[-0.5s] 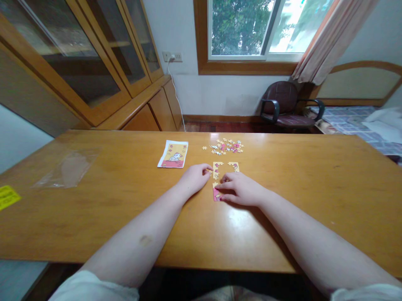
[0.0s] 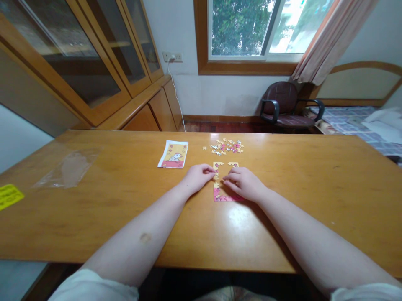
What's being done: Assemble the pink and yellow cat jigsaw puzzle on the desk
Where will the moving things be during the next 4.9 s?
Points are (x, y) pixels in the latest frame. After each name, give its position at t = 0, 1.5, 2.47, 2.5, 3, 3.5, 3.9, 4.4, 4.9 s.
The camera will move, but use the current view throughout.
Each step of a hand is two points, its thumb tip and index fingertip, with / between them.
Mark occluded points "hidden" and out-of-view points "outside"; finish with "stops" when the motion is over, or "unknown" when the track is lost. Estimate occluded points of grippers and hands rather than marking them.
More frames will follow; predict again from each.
yellow jigsaw edge piece: (215, 176) (209, 178) hidden hidden hidden hidden (206, 175) (205, 172) (211, 176)
yellow jigsaw edge piece: hidden hidden (219, 180) (219, 180) (217, 179) (228, 170) (225, 180) hidden hidden
left hand: (215, 175)/(215, 173) (204, 177)/(205, 181) (216, 188)/(210, 185) (216, 188)/(210, 185) (215, 188)/(210, 186) (209, 174)/(207, 166) (203, 173)/(201, 167) (202, 175)/(204, 177) (209, 178)/(212, 177)
right hand: (225, 183)/(223, 183) (224, 183)/(222, 180) (222, 183)/(224, 183) (221, 183)/(223, 184) (218, 179)/(219, 180) (231, 170)/(230, 167) (228, 180)/(225, 181) (224, 177)/(224, 179) (219, 179)/(219, 179)

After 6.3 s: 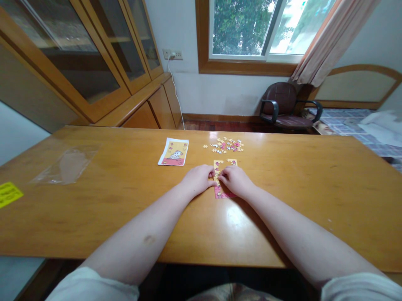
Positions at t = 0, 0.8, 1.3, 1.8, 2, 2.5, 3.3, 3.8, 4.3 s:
yellow jigsaw edge piece: hidden hidden hidden (227, 178) (227, 178) (227, 178) (229, 162) (224, 161) (224, 160)
left hand: (216, 185)/(212, 178) (216, 183)/(213, 179) (213, 176)/(215, 177) (217, 176)/(219, 165) (220, 182)/(220, 165) (219, 180)/(220, 164) (222, 176)/(221, 162) stops
right hand: (219, 177)/(221, 180) (220, 177)/(220, 179) (223, 174)/(223, 176) (232, 165)/(229, 161) (231, 168)/(228, 164) (236, 165)/(231, 165) (231, 164)/(229, 161) (226, 161)/(223, 158) (226, 161)/(223, 158)

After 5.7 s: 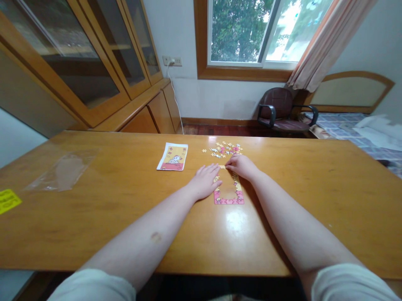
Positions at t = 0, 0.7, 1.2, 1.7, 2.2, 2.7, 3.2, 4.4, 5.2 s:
left hand: (222, 182)/(221, 168) (218, 177)/(220, 166) (216, 178)/(216, 178) (216, 177)/(216, 177) (223, 187)/(226, 180) (234, 200)/(239, 183) (235, 198)/(238, 183) (234, 198)/(235, 183) (219, 200)/(219, 168)
right hand: (226, 166)/(226, 167) (237, 148)/(234, 147) (240, 179)/(239, 181) (239, 179)/(237, 178) (236, 186)/(233, 175) (239, 182)/(235, 173) (240, 185)/(235, 175) (241, 183)/(238, 185) (235, 199)/(231, 169)

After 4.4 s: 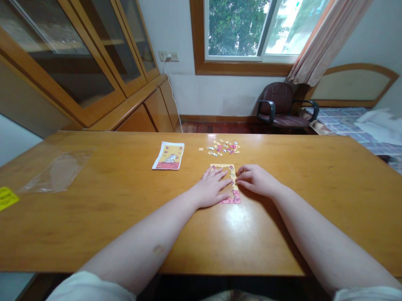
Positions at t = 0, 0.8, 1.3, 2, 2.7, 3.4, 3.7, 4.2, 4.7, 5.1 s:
pink and yellow jigsaw border: (224, 184) (224, 184) (223, 184) (224, 197) (224, 203) stops
pink jigsaw piece: hidden hidden hidden hidden hidden (234, 143) (229, 153) (225, 155) (214, 164) (214, 164)
left hand: (231, 197)/(232, 181) (215, 199)/(216, 167) (213, 183)/(216, 168) (212, 178)/(213, 180) (204, 166)/(205, 167) (209, 154)/(208, 158) (208, 157)/(212, 155) (213, 164)/(217, 164) stops
right hand: (238, 182)/(236, 183) (232, 198)/(228, 168) (230, 192)/(227, 168) (231, 186)/(228, 183) (235, 161)/(235, 162) (235, 147)/(233, 150) (232, 158)/(229, 159) (228, 158)/(224, 161) (228, 157)/(225, 161) (244, 147)/(238, 146)

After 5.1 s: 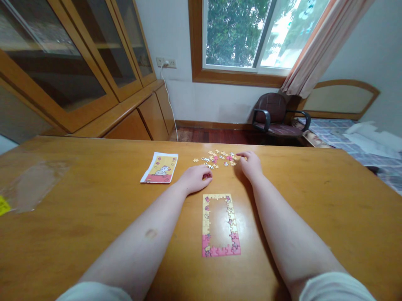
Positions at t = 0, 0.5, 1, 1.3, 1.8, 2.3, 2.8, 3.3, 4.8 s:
pink jigsaw piece: (232, 159) (231, 159) (230, 160) (216, 175) (213, 178) (213, 178) (213, 178) hidden hidden
left hand: (210, 178)/(211, 179) (209, 175)/(212, 173) (208, 172)/(211, 172) (206, 170)/(210, 170) (209, 177)/(214, 178) (203, 167)/(207, 168) (212, 176)/(215, 169) (214, 181)/(220, 176) (206, 170)/(207, 162)
right hand: (241, 158)/(234, 156) (231, 160)/(230, 159) (231, 160)/(231, 157) (216, 172)/(214, 167) (231, 162)/(228, 161) (216, 171)/(213, 167) (224, 163)/(222, 165) (217, 165)/(216, 157) (213, 170)/(209, 166)

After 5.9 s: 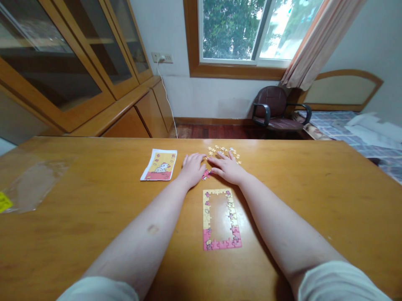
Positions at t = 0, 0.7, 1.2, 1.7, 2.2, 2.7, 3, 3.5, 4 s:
right hand: (213, 168)/(209, 161) (220, 160)/(220, 157) (230, 153)/(229, 154) (242, 153)/(234, 151) (246, 153)/(239, 153) (230, 157)/(226, 155) (229, 162)/(221, 163) (251, 148)/(244, 146) (231, 173)/(233, 159)

